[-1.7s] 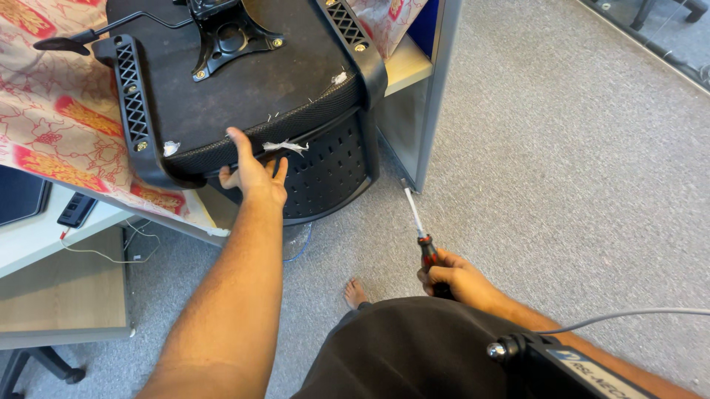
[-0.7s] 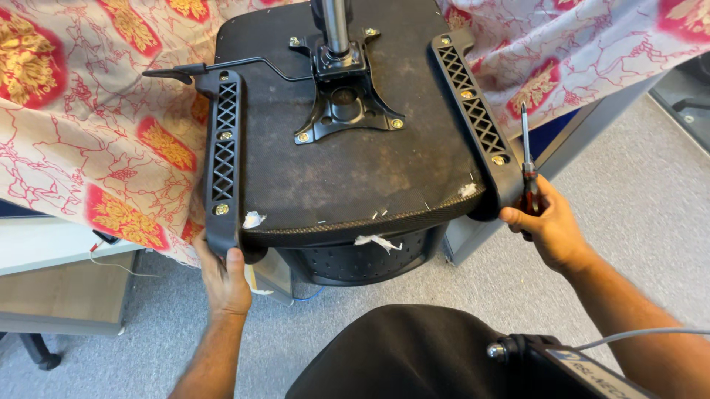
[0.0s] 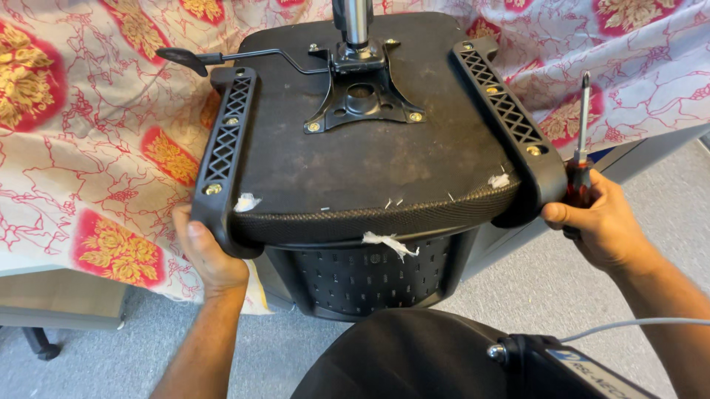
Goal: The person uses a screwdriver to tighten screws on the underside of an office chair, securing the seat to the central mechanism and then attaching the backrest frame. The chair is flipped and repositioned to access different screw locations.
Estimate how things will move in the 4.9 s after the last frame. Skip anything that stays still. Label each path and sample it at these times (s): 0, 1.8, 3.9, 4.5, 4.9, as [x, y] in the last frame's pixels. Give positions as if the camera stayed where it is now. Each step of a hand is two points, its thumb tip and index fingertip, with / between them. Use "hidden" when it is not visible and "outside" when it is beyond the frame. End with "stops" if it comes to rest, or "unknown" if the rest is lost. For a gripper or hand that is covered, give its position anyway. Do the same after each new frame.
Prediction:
black office chair: [366, 188] [378, 103] [382, 101] [370, 96] [371, 88]
red and black screwdriver: [579, 166] hidden [570, 95] [567, 72] [593, 41]
left hand: [194, 222]/[209, 211] outside [508, 14]/outside [497, 11]/outside [503, 9]/outside
right hand: [546, 209]/[550, 179] outside [584, 104]/[566, 81] [593, 64]/[565, 68] [613, 24]/[578, 39]

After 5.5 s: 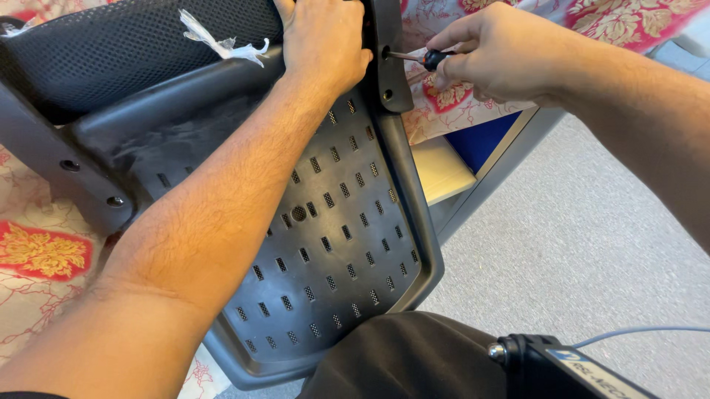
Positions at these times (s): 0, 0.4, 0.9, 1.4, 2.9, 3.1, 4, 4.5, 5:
black office chair: [272, 161] [271, 162] [257, 162] [267, 161] [285, 160] [286, 163] [284, 160] [284, 163] [279, 166]
red and black screwdriver: [433, 60] [429, 66] [436, 68] [444, 71] [452, 67] [448, 69] [448, 66] [445, 72] [448, 73]
left hand: [365, 54]/[351, 22] [368, 51]/[355, 24] [365, 59]/[367, 73] [361, 70]/[341, 25] [356, 71]/[338, 52] [358, 71]/[339, 51] [358, 71]/[336, 49] [359, 73]/[337, 50] [360, 77]/[335, 53]
right hand: [442, 77]/[431, 53] [437, 82]/[426, 49] [449, 52]/[431, 62] [459, 55]/[428, 70] [460, 84]/[461, 64] [458, 83]/[452, 64] [448, 72]/[458, 75] [439, 69]/[451, 93] [461, 91]/[444, 54]

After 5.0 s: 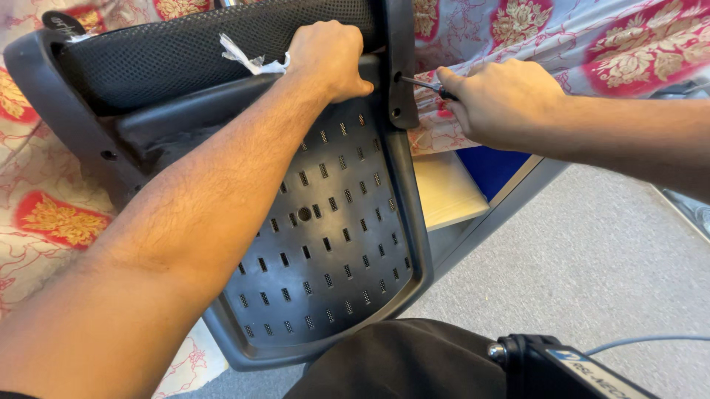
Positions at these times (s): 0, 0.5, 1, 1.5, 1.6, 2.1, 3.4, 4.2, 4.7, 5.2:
black office chair: [283, 161] [285, 163] [282, 158] [285, 159] [285, 159] [287, 159] [284, 158] [287, 155] [270, 174] [270, 174]
red and black screwdriver: [446, 92] [445, 104] [440, 94] [440, 95] [444, 93] [440, 90] [447, 87] [444, 85] [441, 84] [427, 89]
left hand: [367, 87]/[347, 64] [368, 87]/[345, 62] [365, 81]/[345, 52] [367, 80]/[346, 50] [367, 79]/[347, 49] [369, 82]/[349, 55] [370, 79]/[349, 54] [374, 67]/[350, 51] [395, 56]/[387, 71] [407, 70]/[422, 75]
right hand: [456, 109]/[444, 74] [440, 101]/[434, 110] [442, 92]/[423, 90] [445, 102]/[428, 92] [446, 93]/[426, 92] [447, 102]/[437, 80] [458, 106]/[441, 79] [452, 82]/[453, 71] [443, 92]/[446, 75] [430, 99]/[439, 67]

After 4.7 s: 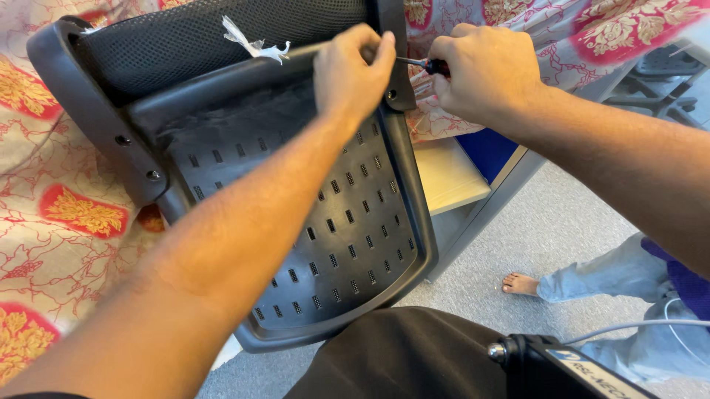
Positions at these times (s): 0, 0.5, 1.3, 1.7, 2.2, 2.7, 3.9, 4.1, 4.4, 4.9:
red and black screwdriver: [437, 67] [423, 73] [427, 60] [422, 61] [415, 58] [414, 73] [415, 126] [416, 126] [417, 126] [424, 109]
left hand: [390, 41]/[383, 56] [403, 58]/[418, 61] [398, 45]/[413, 55] [391, 46]/[408, 52] [384, 45]/[405, 54] [392, 51]/[409, 54] [405, 107]/[428, 113] [404, 108]/[424, 113] [404, 105]/[424, 114] [412, 93]/[421, 102]
right hand: [439, 74]/[441, 57] [426, 80]/[434, 47] [440, 59]/[445, 67] [441, 67]/[438, 47] [417, 69]/[429, 49] [430, 73]/[435, 62] [428, 128]/[415, 134] [431, 123]/[422, 136] [432, 123]/[421, 127] [430, 99]/[422, 110]

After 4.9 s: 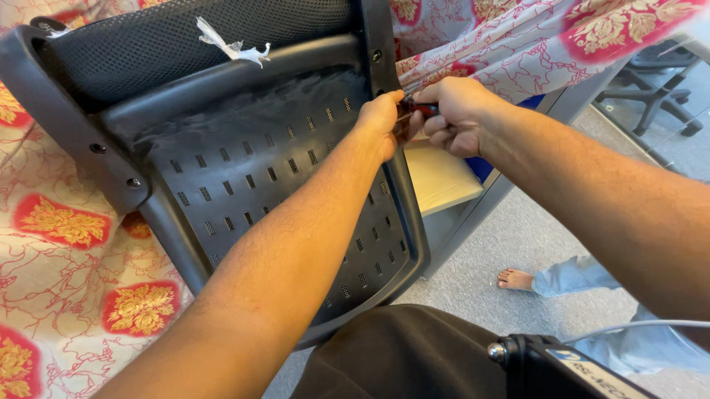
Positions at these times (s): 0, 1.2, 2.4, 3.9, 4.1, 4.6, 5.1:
left hand: [400, 92]/[409, 100] [392, 90]/[404, 95] [384, 88]/[397, 99] [388, 94]/[396, 95] [388, 93]/[397, 97] [387, 94]/[398, 94] [385, 89]/[394, 90]
right hand: [418, 96]/[411, 107] [424, 92]/[419, 109] [424, 125]/[412, 99] [415, 104]/[403, 113] [413, 128]/[406, 101] [404, 119]/[399, 108] [421, 90]/[409, 107]

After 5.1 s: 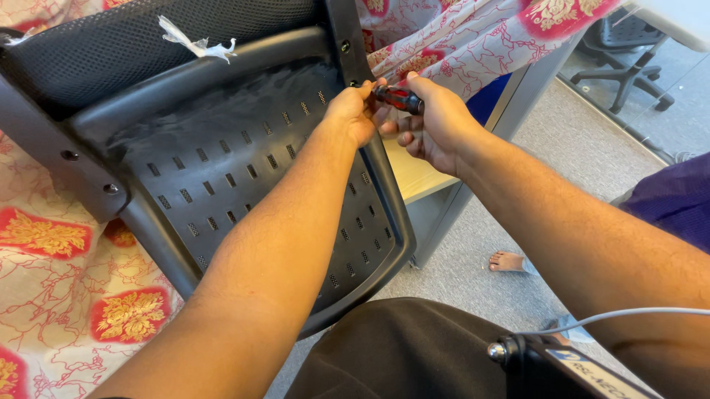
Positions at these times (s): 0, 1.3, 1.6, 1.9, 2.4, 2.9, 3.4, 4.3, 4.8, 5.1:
black office chair: [241, 144] [241, 144] [241, 144] [241, 144] [223, 184] [214, 195] [213, 202] [201, 197] stops
red and black screwdriver: [390, 95] [347, 202] [263, 250] [209, 263] [181, 250] [161, 242] [173, 237] [173, 225] [175, 227] [181, 230]
left hand: [369, 81]/[378, 82] [325, 165]/[336, 164] [224, 212]/[237, 214] [134, 210]/[134, 207] [87, 167]/[137, 164] [89, 164]/[141, 162] [115, 178]/[145, 173] [103, 164]/[137, 177] stops
right hand: [404, 81]/[392, 98] [351, 204]/[344, 213] [258, 241]/[251, 272] [216, 253]/[211, 282] [191, 241]/[179, 267] [164, 242]/[170, 263] [167, 228]/[164, 245] [161, 218]/[171, 225] [182, 237]/[190, 224] [173, 219]/[176, 226]

